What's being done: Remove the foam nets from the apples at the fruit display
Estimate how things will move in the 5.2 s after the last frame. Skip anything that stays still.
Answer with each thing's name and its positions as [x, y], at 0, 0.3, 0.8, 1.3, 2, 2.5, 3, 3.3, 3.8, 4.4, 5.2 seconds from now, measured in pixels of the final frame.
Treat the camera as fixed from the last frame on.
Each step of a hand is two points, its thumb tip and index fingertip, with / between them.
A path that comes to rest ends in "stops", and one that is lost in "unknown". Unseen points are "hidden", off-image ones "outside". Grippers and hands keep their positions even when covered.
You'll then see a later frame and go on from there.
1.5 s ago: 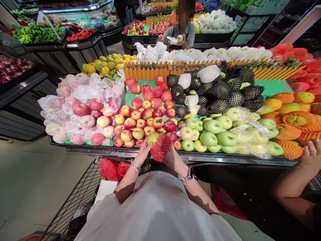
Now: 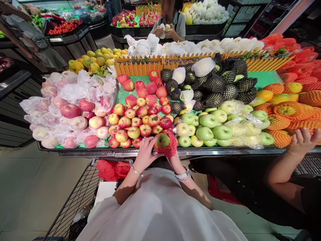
yellow-green apple: [162, 142] [162, 141] [170, 139] [188, 143] [201, 142] [190, 144] [181, 144] [175, 144] [164, 147] [169, 145] [170, 147]
red foam net: [169, 144] [163, 141] [166, 137] [162, 141] [148, 141] [120, 135] [103, 136] [89, 141] [89, 144] [132, 140] [149, 147]
left hand: [162, 152]/[160, 136] [158, 145]/[155, 135] [162, 135]/[166, 133] [153, 133]/[154, 132] [140, 131]/[140, 130] [103, 135]/[109, 128] [92, 144]/[97, 139] [94, 151]/[87, 143] [90, 153]/[86, 143] [127, 145]/[126, 137] [144, 150]/[144, 143]
right hand: [165, 144]/[165, 135] [167, 144]/[163, 141] [170, 147]/[175, 133] [200, 144]/[178, 137] [209, 144]/[187, 137] [196, 142]/[182, 139] [189, 142]/[173, 141] [182, 147]/[170, 142] [163, 154]/[166, 141] [170, 151]/[169, 140] [180, 151]/[168, 142]

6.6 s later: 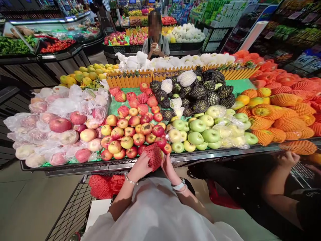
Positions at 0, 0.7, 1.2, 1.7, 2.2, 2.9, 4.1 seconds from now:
yellow-green apple: [154, 157] [143, 153] [149, 153] [148, 151] [151, 155] [150, 162] [124, 95]
red foam net: [152, 156] [141, 155] [149, 153] [148, 151] [151, 155] [150, 164] [124, 94]
left hand: [154, 164]/[158, 153] [152, 159]/[146, 149] [153, 161]/[147, 149] [149, 156]/[141, 147] [157, 163]/[147, 152] [148, 165]/[139, 144] [129, 99]/[121, 91]
right hand: [168, 151]/[155, 147] [152, 160]/[152, 159] [160, 155]/[159, 155] [158, 156]/[157, 155] [159, 159]/[152, 152] [152, 166]/[152, 154] [197, 171]/[197, 166]

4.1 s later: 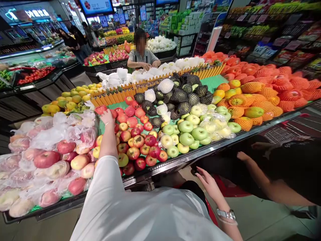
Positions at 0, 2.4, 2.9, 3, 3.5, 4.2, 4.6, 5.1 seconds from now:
dark red apple: [150, 141] [150, 141] [150, 141] [150, 141] [150, 141] [151, 141] [149, 142] [151, 162]
red foam net: hidden [121, 208] [129, 186] [139, 182] [154, 181] [174, 164] [171, 160] [159, 164]
left hand: [117, 117]/[108, 111] [124, 200]/[123, 199] [120, 189]/[121, 190] [135, 186]/[133, 190] [152, 184]/[154, 192] [153, 145]/[151, 135] [150, 147]/[145, 136] [150, 167]/[149, 155]
right hand: [198, 173]/[196, 168] [162, 182]/[162, 181] [151, 186]/[145, 184] [151, 182]/[147, 183] [157, 183]/[158, 187] [172, 168]/[173, 153] [166, 168]/[171, 151] [154, 172]/[155, 155]

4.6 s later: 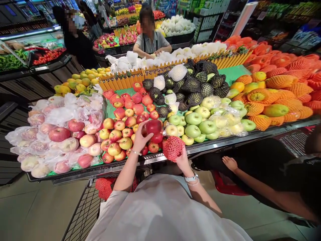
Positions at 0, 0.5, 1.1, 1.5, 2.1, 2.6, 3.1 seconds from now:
dark red apple: [153, 128] [153, 148] [152, 151] [154, 151] [158, 156] [126, 127] hidden
red foam net: [173, 148] [160, 150] [152, 151] [154, 151] [157, 157] [126, 127] hidden
left hand: [154, 133]/[150, 122] [151, 151]/[152, 141] [149, 151]/[147, 142] [144, 152]/[146, 144] [146, 156]/[156, 149] [128, 129]/[122, 120] [114, 113]/[107, 106]
right hand: [167, 155]/[174, 140] [155, 157]/[158, 142] [155, 158]/[150, 145] [159, 164]/[165, 135] [152, 167]/[164, 142] [159, 157]/[161, 139] [175, 155]/[173, 150]

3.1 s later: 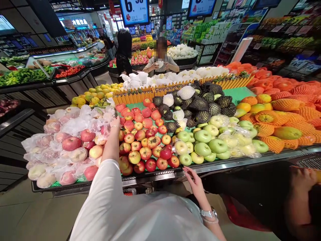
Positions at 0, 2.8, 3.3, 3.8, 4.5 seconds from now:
right hand: [185, 173]/[183, 167] [161, 188]/[158, 188] [159, 191]/[155, 192] [154, 191]/[151, 190] [163, 180]/[163, 185]

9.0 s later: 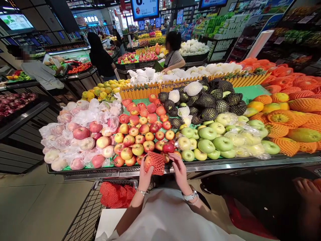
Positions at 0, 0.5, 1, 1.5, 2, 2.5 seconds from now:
red-yellow apple with dark blemish: [151, 163] [163, 169] [165, 165] [174, 164] [123, 106] hidden
orange-red foam net: [155, 163] [165, 173] [165, 168] [173, 166] [123, 106] hidden
left hand: [153, 164]/[148, 155] [166, 172]/[165, 160] [163, 175]/[158, 157] [179, 173]/[170, 154] [130, 110]/[120, 104] [132, 117]/[122, 109]
right hand: [172, 162]/[168, 157] [167, 172]/[162, 159] [168, 173]/[170, 156] [184, 164]/[177, 154] [190, 165]/[187, 162] [187, 168]/[184, 166]

